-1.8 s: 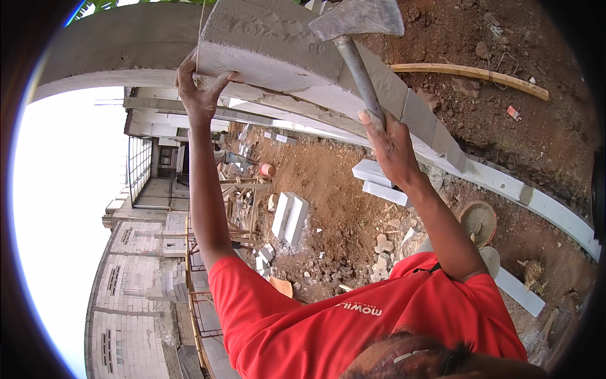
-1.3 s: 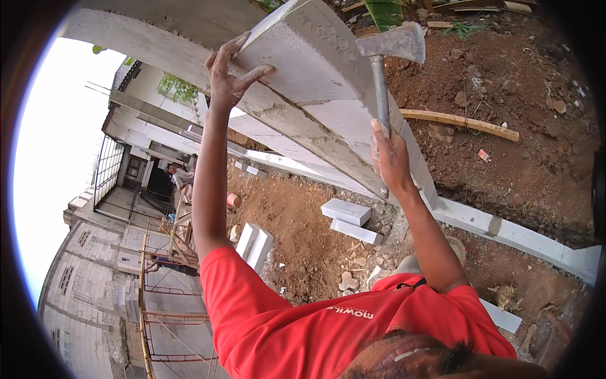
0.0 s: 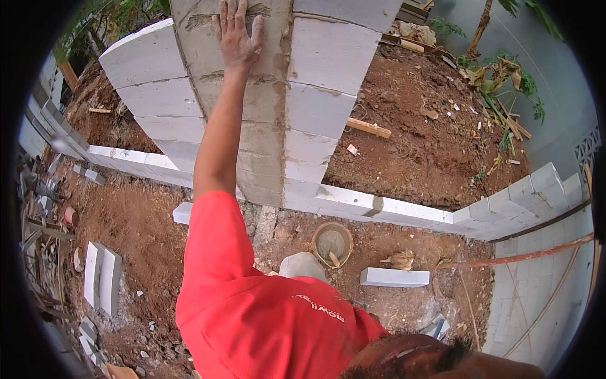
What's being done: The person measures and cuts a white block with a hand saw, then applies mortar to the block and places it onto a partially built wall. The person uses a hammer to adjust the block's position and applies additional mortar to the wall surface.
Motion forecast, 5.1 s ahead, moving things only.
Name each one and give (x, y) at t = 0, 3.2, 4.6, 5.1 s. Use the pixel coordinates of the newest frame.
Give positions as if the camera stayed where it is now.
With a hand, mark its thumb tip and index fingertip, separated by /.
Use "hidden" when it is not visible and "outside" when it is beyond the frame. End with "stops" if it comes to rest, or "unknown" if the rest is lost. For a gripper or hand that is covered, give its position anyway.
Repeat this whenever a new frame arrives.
mortar trowel with wooden handle: (333, 257) (333, 269) (339, 98) outside
left hand: (262, 18)/outside (235, 23)/(217, 6) (243, 47)/(243, 32) (242, 48)/(243, 33)
right hand: (354, 309)/(354, 312) (328, 273)/(330, 277) (313, 118)/(318, 125) (319, 16)/(322, 31)

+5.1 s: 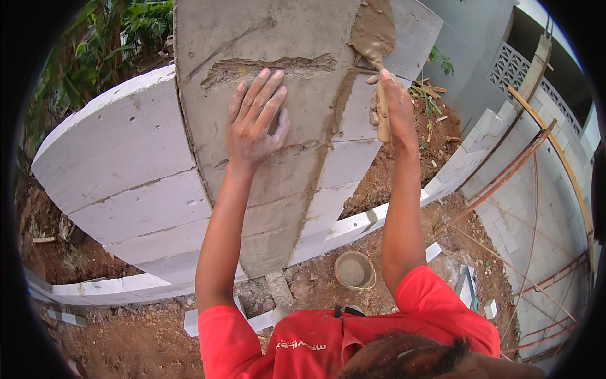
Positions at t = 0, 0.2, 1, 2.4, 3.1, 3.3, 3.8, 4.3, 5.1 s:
mortar trowel with wooden handle: (375, 49) (390, 71) (395, 48) (387, 100) (393, 132) (377, 125) (338, 146) (360, 172) (308, 144)
right hand: (387, 75)/(372, 86) (396, 99)/(385, 110) (402, 74)/(390, 86) (388, 127)/(387, 139) (398, 147)/(385, 163) (390, 135)/(377, 157) (343, 173)/(344, 185) (350, 198)/(350, 205) (320, 176)/(322, 186)

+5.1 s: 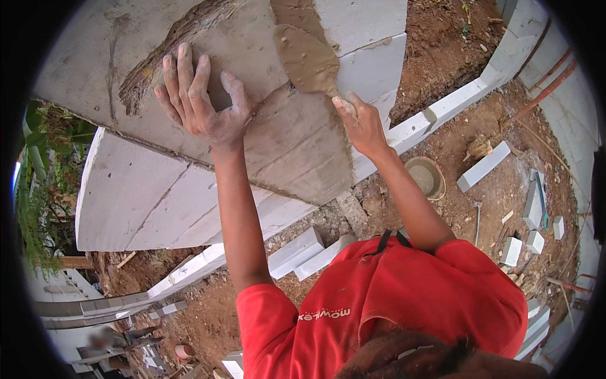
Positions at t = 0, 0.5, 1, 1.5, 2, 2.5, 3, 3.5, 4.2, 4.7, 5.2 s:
mortar trowel with wooden handle: (312, 68) (385, 87) (360, 116) (355, 107) (349, 130) (394, 118) (386, 107) (376, 86) (358, 33) (528, 184) (449, 297)
left hand: (223, 74)/(212, 56) (223, 73)/(212, 57) (223, 73)/(212, 57) (225, 74)/(209, 56) (229, 75)/(201, 57) (234, 75)/(200, 62) (227, 75)/(202, 58) (222, 81)/(207, 61) (224, 79)/(214, 61) (213, 85)/(199, 71) (353, 99)/(344, 86)
right hand: (339, 102)/(350, 110) (383, 113)/(385, 120) (365, 140)/(375, 144) (356, 139)/(364, 139) (350, 153)/(358, 154) (379, 141)/(380, 147) (373, 133)/(378, 135) (372, 119)/(379, 123) (379, 73)/(391, 69) (505, 200)/(514, 202) (435, 294)/(436, 294)

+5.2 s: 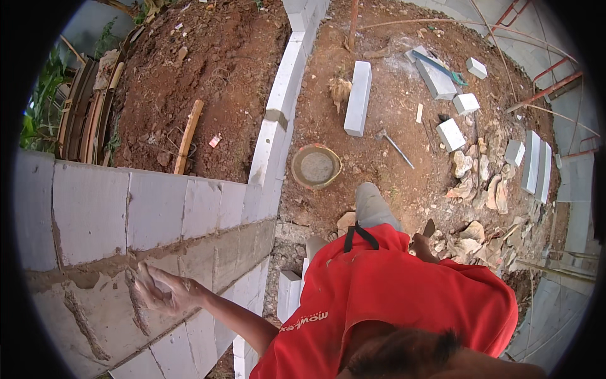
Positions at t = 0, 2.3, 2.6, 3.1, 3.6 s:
mortar trowel with wooden handle: (427, 230) (325, 176) (321, 175) (326, 172) (331, 168)
left hand: (152, 264)/(139, 272) (351, 123)/(341, 121) (368, 113)/(351, 101) (374, 108)/(355, 95) (376, 89)/(368, 80)
right hand: (412, 239)/(414, 238) (327, 183)/(332, 185) (324, 183)/(328, 185) (333, 180)/(331, 180) (349, 176)/(343, 174)

